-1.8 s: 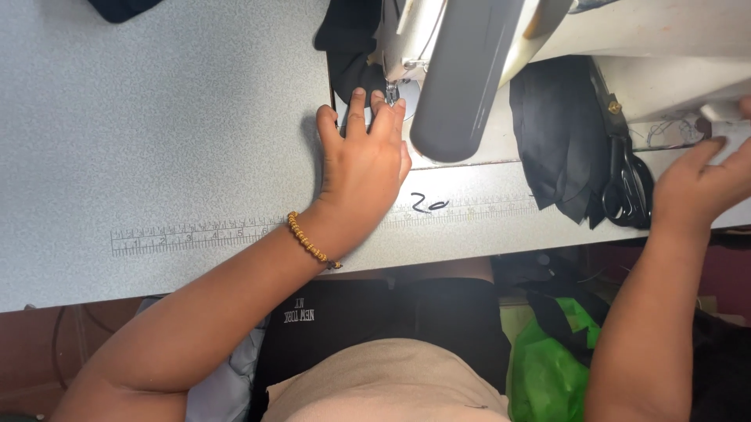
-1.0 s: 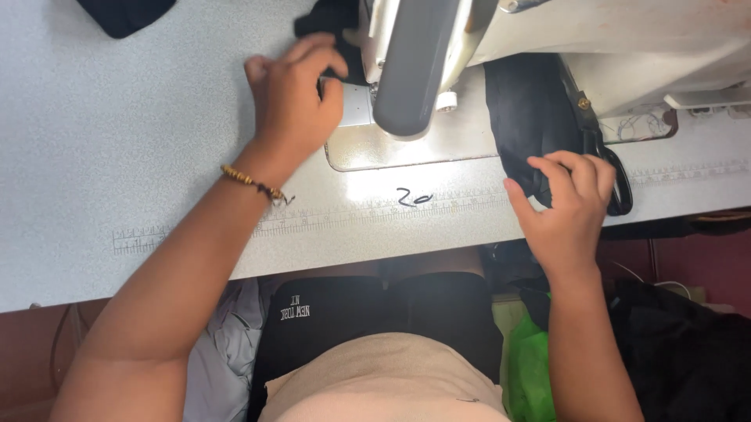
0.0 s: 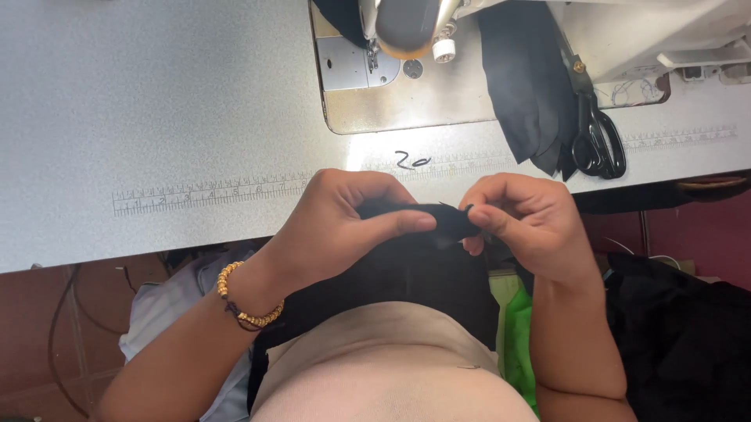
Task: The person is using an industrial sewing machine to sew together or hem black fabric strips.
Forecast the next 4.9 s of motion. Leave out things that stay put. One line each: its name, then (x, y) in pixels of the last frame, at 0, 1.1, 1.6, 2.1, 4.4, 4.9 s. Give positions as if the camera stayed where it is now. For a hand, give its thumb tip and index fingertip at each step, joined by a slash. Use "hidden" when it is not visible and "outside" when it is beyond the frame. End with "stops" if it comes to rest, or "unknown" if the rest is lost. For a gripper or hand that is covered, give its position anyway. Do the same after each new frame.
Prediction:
black fabric strip: (428, 220) (370, 232) (288, 173) (275, 180) (292, 163) (292, 163)
black fabric strip: hidden hidden hidden (511, 89) (191, 232) (256, 189)
left hand: (431, 220)/(414, 227) (266, 301)/(262, 295) (167, 213)/(124, 170) (133, 217)/(107, 150) (178, 253)/(210, 189) (55, 147)/(84, 149)
right hand: (475, 210)/(472, 220) (497, 168)/(501, 178) (468, 134)/(475, 128) (538, 155)/(535, 151) (370, 316)/(338, 256) (464, 149)/(480, 174)

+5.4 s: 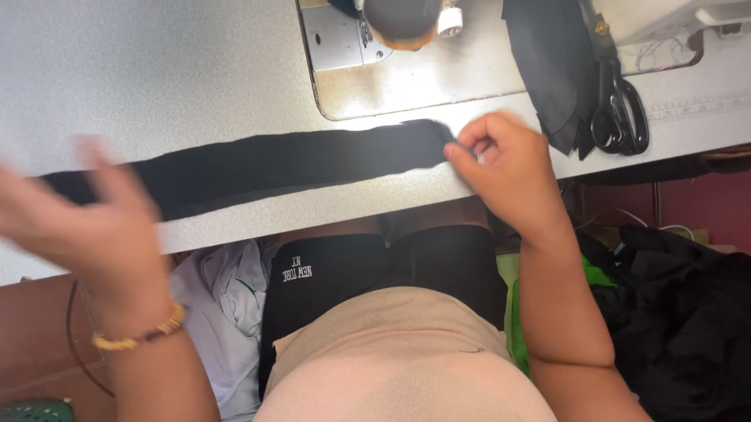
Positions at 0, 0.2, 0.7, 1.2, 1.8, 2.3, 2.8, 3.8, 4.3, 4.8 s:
black fabric strip: (252, 170) (230, 198) (433, 320) (224, 202) (211, 194) (207, 196) (181, 155) (164, 153) (160, 153) (150, 162)
black fabric strip: (252, 176) (233, 196) (459, 306) (202, 170) (189, 169) (186, 167) (167, 152) (150, 144) (148, 146) (143, 152)
right hand: (450, 152)/(467, 154) (454, 246)/(454, 219) (582, 257)/(573, 261) (390, 157)/(425, 139) (401, 136)/(433, 108) (391, 114)/(413, 85) (372, 74)/(371, 68) (348, 76)/(350, 44) (494, 51)/(512, 19) (701, 54)/(691, 37)

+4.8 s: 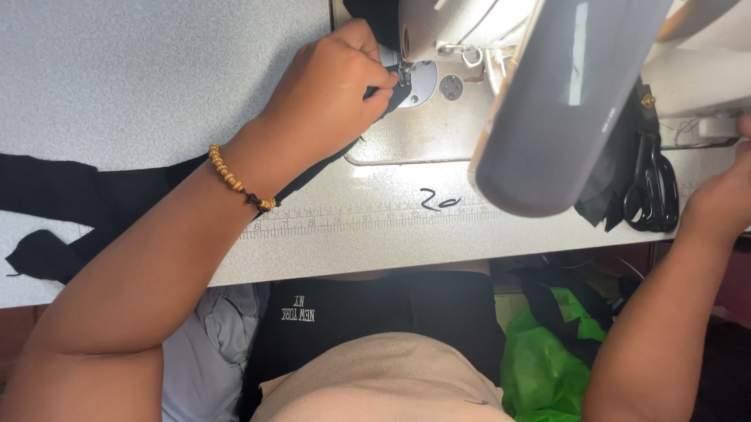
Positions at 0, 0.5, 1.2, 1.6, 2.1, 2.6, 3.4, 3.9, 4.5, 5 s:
black fabric strip: (158, 193) (190, 188) (226, 237) (322, 275) (346, 244) (361, 240) (388, 219) (382, 234) (394, 227) (399, 216)
black fabric strip: (153, 185) (185, 174) (233, 215) (322, 271) (346, 244) (361, 240) (422, 220) (421, 241) (395, 227) (399, 216)
left hand: (390, 84)/(379, 96) (391, 95)/(397, 78) (378, 202)/(386, 168) (379, 232)/(372, 229) (388, 135)/(390, 109) (379, 105)/(379, 72) (376, 301)/(370, 303) (389, 319)/(378, 317) (403, 347)/(403, 347) (389, 332)/(352, 341)
right hand: (746, 139)/(738, 120) (747, 144)/(749, 142) unknown

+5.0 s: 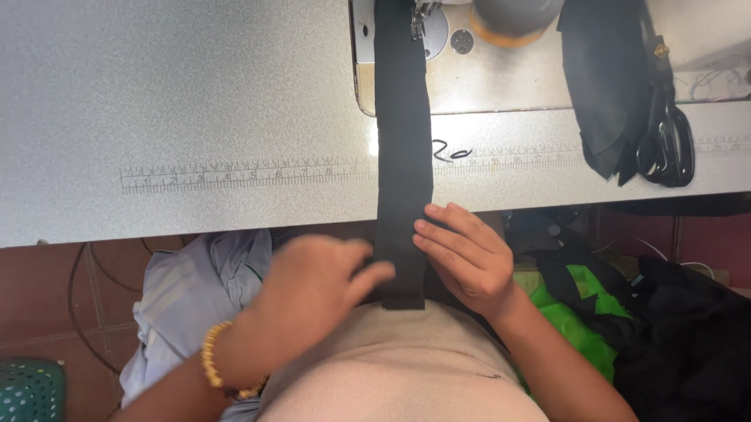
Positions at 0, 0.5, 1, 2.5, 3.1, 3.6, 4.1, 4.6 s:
black fabric strip: (405, 152) (397, 109) (388, 58) (391, 95) (396, 81) (400, 48) outside outside
black fabric strip: (405, 152) (397, 109) (388, 58) (391, 95) (396, 81) (400, 48) outside outside
left hand: (397, 269)/(361, 280) (398, 161)/(393, 104) (388, 65)/outside (386, 247)/(385, 245) (402, 132)/(401, 80) (412, 117)/(386, 70) (390, 135)/(392, 85) (409, 94)/(391, 114)
right hand: (428, 246)/(416, 240) (410, 230)/(406, 227) (408, 137)/(402, 131) (432, 242)/(426, 234) (408, 255)/(400, 240) (406, 204)/(407, 202) (417, 117)/(409, 109) (425, 134)/(414, 116)

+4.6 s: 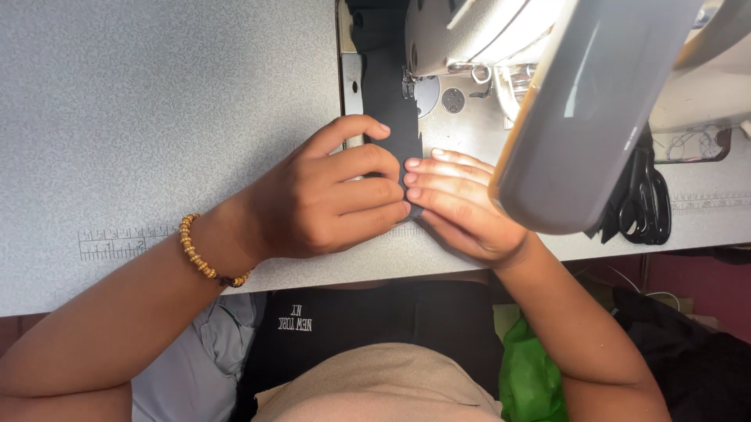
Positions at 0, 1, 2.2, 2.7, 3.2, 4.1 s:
black fabric strip: (385, 70) (381, 58) (379, 46) (373, 39) (373, 39) outside
black fabric strip: (385, 70) (381, 58) (379, 46) (373, 39) (373, 39) outside
left hand: (410, 195)/(390, 209) (379, 143)/(387, 136) (397, 154)/(404, 121) (411, 149)/(411, 106) (412, 150)/(416, 111) unknown
right hand: (421, 209)/(409, 193) (396, 169)/(392, 143) (589, 172)/(602, 133) outside outside (587, 211)/(596, 213)

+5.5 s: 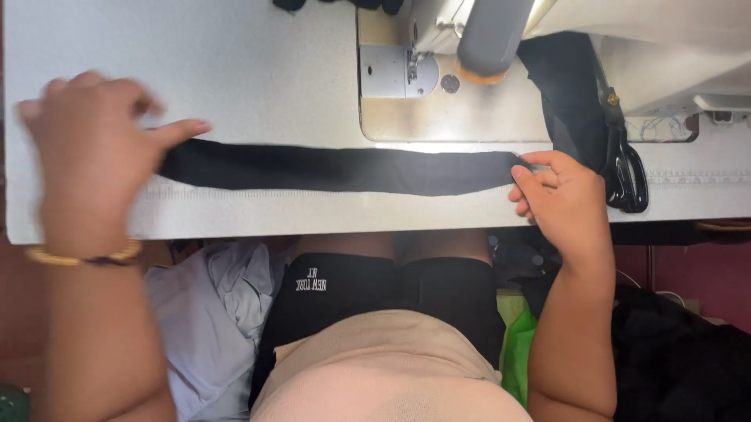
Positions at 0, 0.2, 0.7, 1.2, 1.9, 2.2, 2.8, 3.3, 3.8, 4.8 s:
black fabric strip: (340, 169) (360, 169) (359, 172) (339, 172) stops
black-handled tailor scissors: (618, 138) (618, 138) (618, 138) (618, 138) (618, 138) (618, 138) (622, 147) (592, 217) (542, 210) (540, 115)
left hand: (204, 113)/(153, 128) (385, 52)/(399, 34) (314, 21)/outside (317, 268)/(319, 281) (385, 93)/(393, 72) (398, 137)/(425, 129) (436, 174)/(425, 177) (413, 128)/(402, 148) (392, 108)/(396, 119) (402, 53)/(404, 63)
right hand: (521, 170)/(523, 162) (538, 166)/(541, 156) (511, 174)/(508, 167) (441, 54)/(423, 66) (452, 67)/(468, 81) (437, 145)/(450, 163) (614, 187)/(632, 164) (587, 247)/(632, 255) (536, 244)/(582, 247) unknown

